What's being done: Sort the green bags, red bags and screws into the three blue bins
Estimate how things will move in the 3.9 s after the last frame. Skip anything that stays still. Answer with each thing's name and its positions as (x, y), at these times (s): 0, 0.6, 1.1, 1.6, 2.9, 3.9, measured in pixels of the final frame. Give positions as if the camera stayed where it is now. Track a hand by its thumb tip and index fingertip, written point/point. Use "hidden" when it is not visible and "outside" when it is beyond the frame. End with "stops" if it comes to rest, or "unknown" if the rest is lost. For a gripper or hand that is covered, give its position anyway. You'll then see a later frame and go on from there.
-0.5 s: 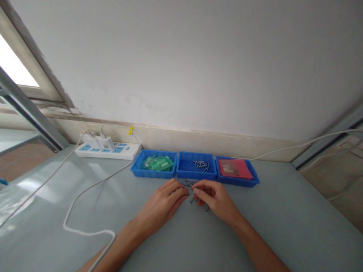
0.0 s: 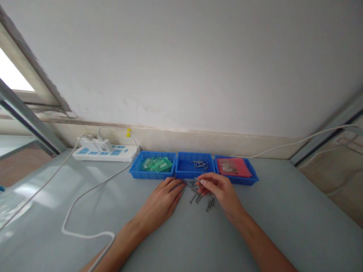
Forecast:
left hand: (182, 193)/(188, 188) (184, 195)/(187, 199) (184, 197)/(189, 199) (185, 196)/(188, 199) (186, 195)/(190, 189) (188, 185)/(190, 187)
right hand: (200, 183)/(197, 181) (192, 192)/(191, 191) (197, 184)/(196, 191) (193, 189)/(192, 194) (201, 180)/(198, 185) (200, 180)/(197, 182)

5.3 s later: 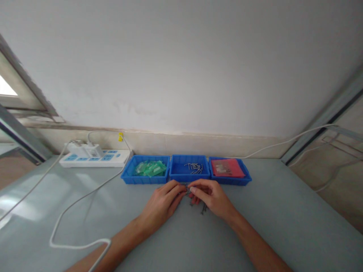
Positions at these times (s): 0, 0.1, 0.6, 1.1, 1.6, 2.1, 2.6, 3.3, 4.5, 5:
left hand: (184, 193)/(187, 193) (184, 193)/(187, 192) (176, 198)/(187, 190) (175, 197)/(186, 186) (171, 192)/(177, 189) (178, 205)/(183, 199) (182, 200)/(187, 198) (182, 197)/(182, 201) (185, 193)/(187, 194) (181, 192)/(184, 193)
right hand: (189, 189)/(187, 190) (191, 187)/(189, 190) (201, 178)/(201, 168) (199, 181)/(196, 179) (197, 183)/(194, 183) (196, 184)/(193, 185) (196, 185)/(193, 185) (192, 194)/(188, 192) (189, 193)/(188, 190) (202, 177)/(201, 168)

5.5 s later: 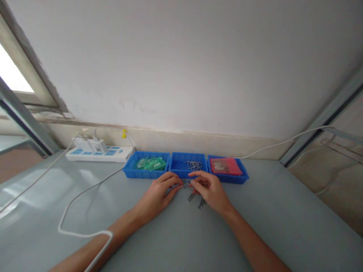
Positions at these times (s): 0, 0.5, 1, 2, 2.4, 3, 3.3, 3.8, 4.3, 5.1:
right hand: (191, 183)/(188, 178) (197, 173)/(195, 172) (196, 176)/(194, 172) (193, 179)/(191, 178) (189, 179)/(186, 182) (193, 182)/(195, 185) (193, 195)/(192, 198) (197, 163)/(194, 163) (196, 172)/(195, 167) (186, 190)/(185, 188)

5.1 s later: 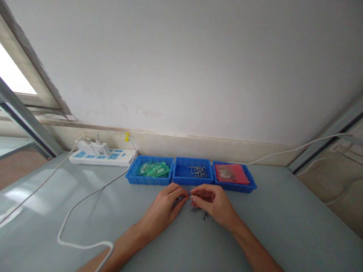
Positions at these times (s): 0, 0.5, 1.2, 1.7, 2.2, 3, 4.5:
metal screw: hidden hidden (180, 200) (189, 195) hidden hidden hidden
left hand: (186, 198)/(189, 201) (170, 205)/(175, 208) (172, 203)/(176, 206) (185, 196)/(188, 201) (192, 207)/(197, 210) (186, 197)/(190, 198) (181, 208)/(181, 213)
right hand: (191, 199)/(189, 196) (194, 197)/(192, 197) (205, 175)/(203, 176) (191, 195)/(190, 197) (208, 178)/(207, 174) (192, 195)/(192, 192) (200, 187)/(198, 182)

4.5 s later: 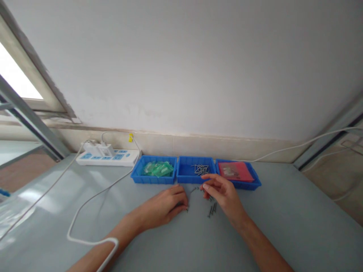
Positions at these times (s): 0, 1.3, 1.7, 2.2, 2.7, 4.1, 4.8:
left hand: (186, 206)/(186, 211) (184, 192)/(190, 193) (190, 196)/(190, 192) (198, 194)/(201, 195) (191, 192)/(193, 197) (196, 196)/(199, 192) (191, 194)/(193, 195)
right hand: (203, 185)/(202, 180) (204, 185)/(201, 182) (195, 198)/(192, 197) (210, 180)/(208, 173) (206, 186)/(202, 181) (208, 180)/(204, 175) (201, 188)/(199, 186)

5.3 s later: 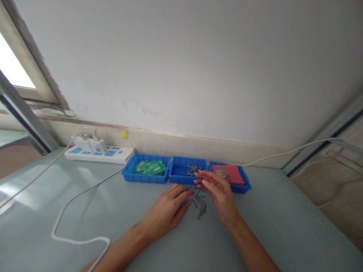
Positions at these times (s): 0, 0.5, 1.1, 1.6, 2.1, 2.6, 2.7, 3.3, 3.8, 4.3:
metal screw: hidden (187, 193) (195, 186) hidden hidden hidden hidden hidden hidden hidden
metal screw: hidden hidden hidden (191, 204) (190, 188) hidden hidden hidden hidden hidden
left hand: (188, 203)/(197, 196) (183, 195)/(184, 199) (184, 191)/(187, 187) (189, 204)/(190, 207) (184, 192)/(187, 194) (193, 206)/(200, 197) (194, 209)/(201, 199) (184, 193)/(188, 189) (192, 209)/(204, 204) (186, 198)/(190, 202)
right hand: (203, 179)/(200, 171) (201, 181)/(198, 179) (199, 181)/(196, 186) (206, 177)/(204, 170) (194, 186)/(190, 188) (207, 176)/(205, 166) (208, 175)/(206, 167) (193, 187)/(191, 187) (205, 178)/(203, 166) (203, 180)/(199, 175)

